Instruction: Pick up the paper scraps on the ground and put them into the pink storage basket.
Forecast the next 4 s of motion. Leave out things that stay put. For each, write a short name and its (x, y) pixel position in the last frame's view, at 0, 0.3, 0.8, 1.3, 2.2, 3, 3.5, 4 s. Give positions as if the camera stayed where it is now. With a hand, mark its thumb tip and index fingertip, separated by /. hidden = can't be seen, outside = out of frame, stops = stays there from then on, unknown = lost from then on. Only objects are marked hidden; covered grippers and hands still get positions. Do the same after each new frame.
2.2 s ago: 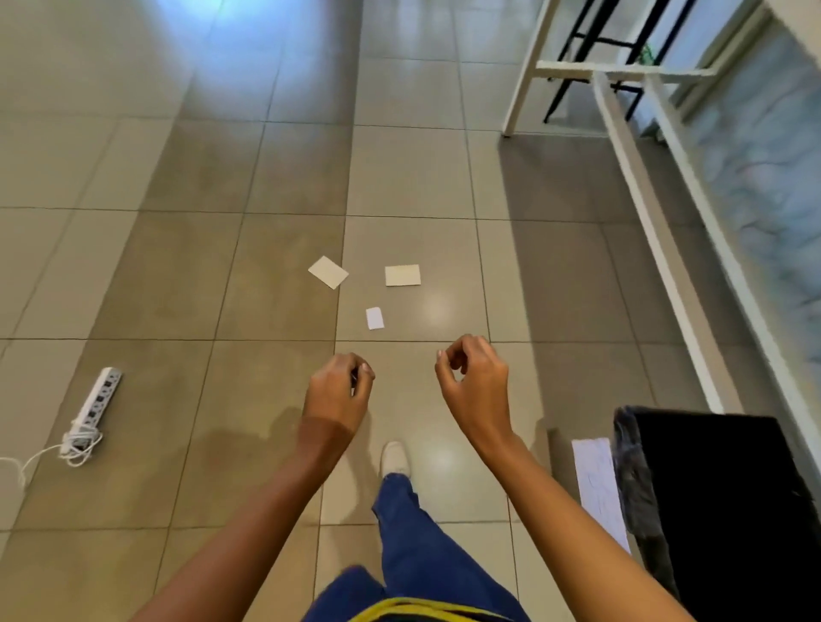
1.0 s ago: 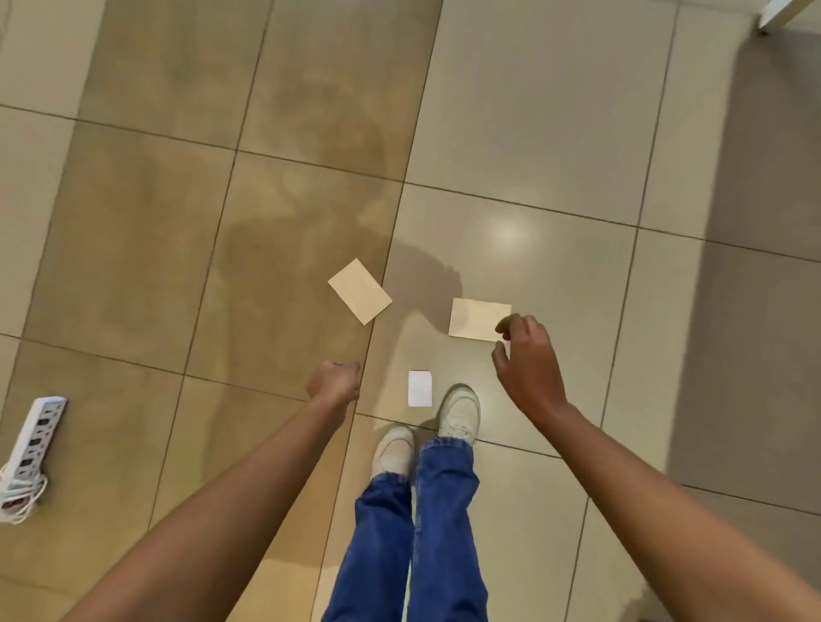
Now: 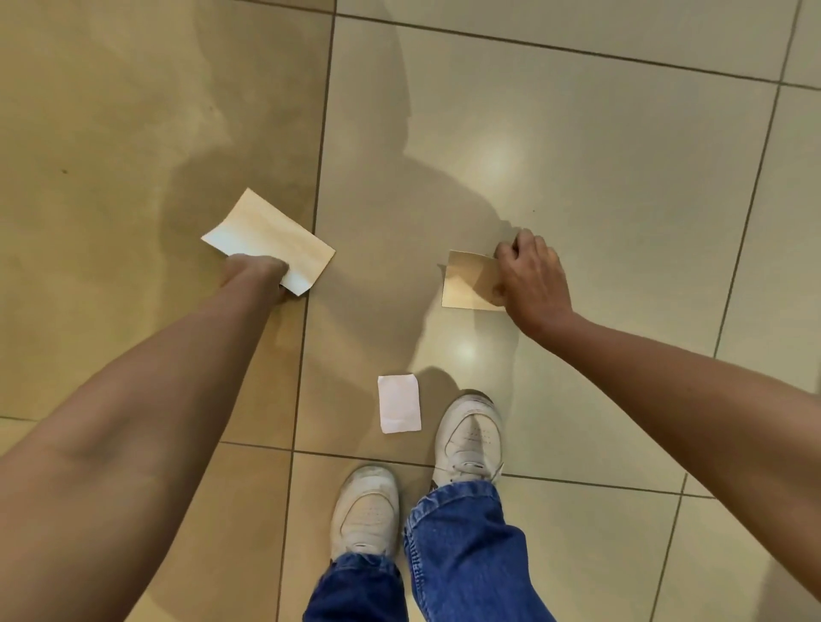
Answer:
tan paper sheet: (269, 240) (274, 254) (169, 189) hidden hidden hidden hidden hidden
tan paper sheet: (477, 281) (474, 285) (684, 155) hidden hidden hidden hidden hidden
left hand: (289, 268)/(267, 263) (280, 279)/(258, 281) (166, 248)/(137, 244) unknown
right hand: (511, 286)/(511, 257) (524, 292)/(510, 275) (784, 202)/(770, 226) unknown

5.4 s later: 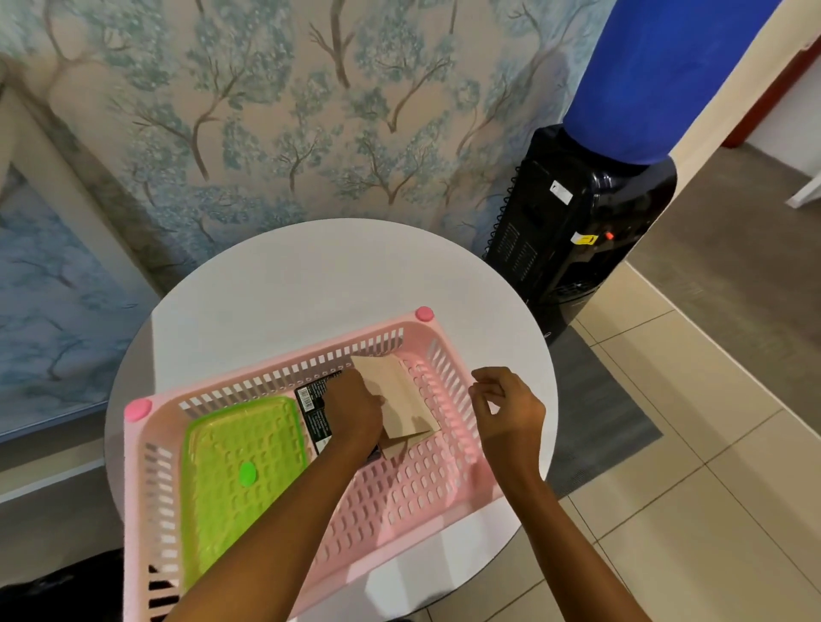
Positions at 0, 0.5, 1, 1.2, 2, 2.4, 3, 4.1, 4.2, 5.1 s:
left hand: (382, 397)/(363, 389) (361, 397)/(366, 398) (282, 508)/(271, 532) outside unknown
right hand: (474, 387)/(478, 376) (438, 381)/(439, 372) (317, 489)/(315, 490) outside unknown

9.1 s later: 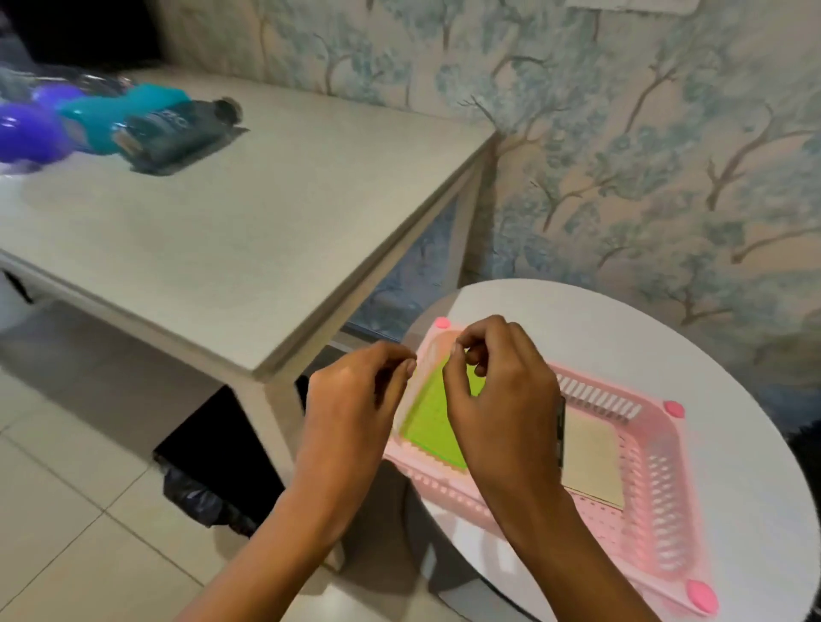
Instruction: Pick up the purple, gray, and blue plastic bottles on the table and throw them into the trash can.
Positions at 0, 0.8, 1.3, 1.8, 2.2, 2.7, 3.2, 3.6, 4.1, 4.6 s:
purple plastic bottle: (31, 128) (31, 128) (31, 128) (31, 128) (22, 118) (10, 112) outside outside outside outside
gray bottle with silver cap: (177, 131) (177, 131) (177, 131) (177, 131) (169, 123) (165, 131) (49, 91) outside outside outside
left hand: (415, 368)/(418, 358) outside outside outside (38, 107)/(37, 102) (22, 106)/(27, 98) outside outside outside outside
right hand: (452, 345)/(463, 343) outside outside (47, 71)/(66, 47) (111, 127)/(147, 89) (103, 140)/(136, 107) outside outside outside outside

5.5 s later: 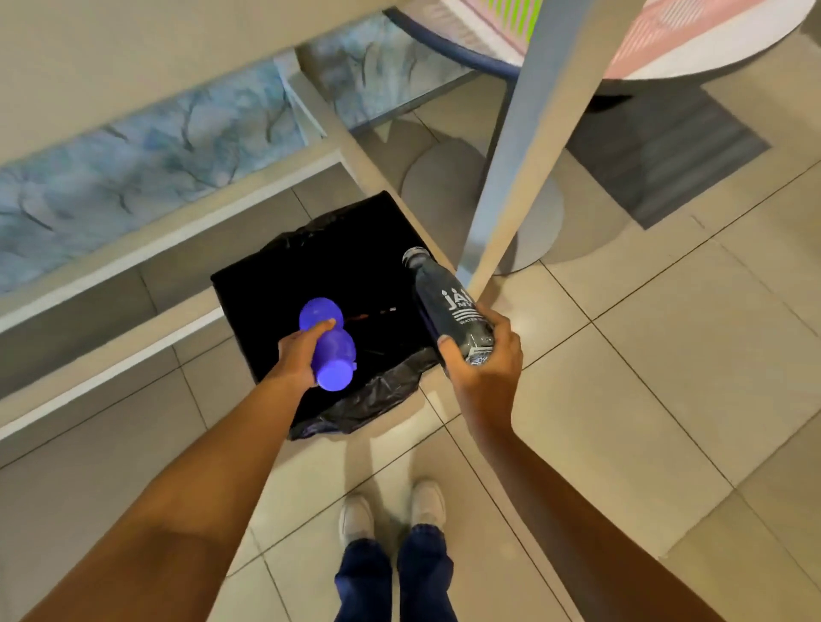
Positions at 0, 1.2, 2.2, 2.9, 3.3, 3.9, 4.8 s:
purple plastic bottle: (327, 342) (340, 316) hidden hidden hidden hidden hidden
gray bottle with silver cap: (450, 308) (403, 294) hidden hidden hidden hidden hidden
left hand: (338, 324)/(323, 328) (291, 346)/(295, 347) (287, 348)/(290, 347) unknown
right hand: (447, 341)/(481, 310) (381, 302)/(408, 279) (376, 274)/(370, 272) unknown

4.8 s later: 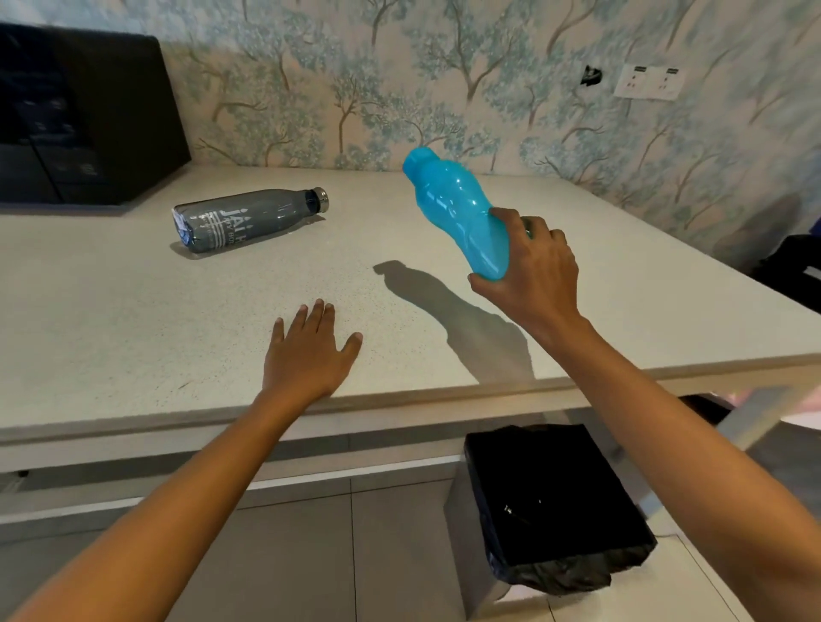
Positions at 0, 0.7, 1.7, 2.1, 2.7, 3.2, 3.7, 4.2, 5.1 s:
blue plastic bottle: (458, 213) (715, 409) (647, 508) (592, 493) (558, 506) (643, 489) hidden hidden hidden
left hand: (355, 331)/(328, 301) (439, 398)/(440, 382) (675, 403)/(676, 358) (644, 457)/(646, 440) (558, 515)/(565, 514) (628, 496)/(633, 501) (690, 427)/(697, 429) (415, 367)/(426, 363) (260, 314)/(228, 278)
right hand: (473, 277)/(501, 214) (716, 504)/(796, 426) (635, 520)/(656, 515) (580, 504)/(596, 487) (565, 512)/(567, 491) (629, 474)/(626, 476) (727, 428)/(716, 426) (497, 342)/(492, 318) (250, 235)/(233, 173)

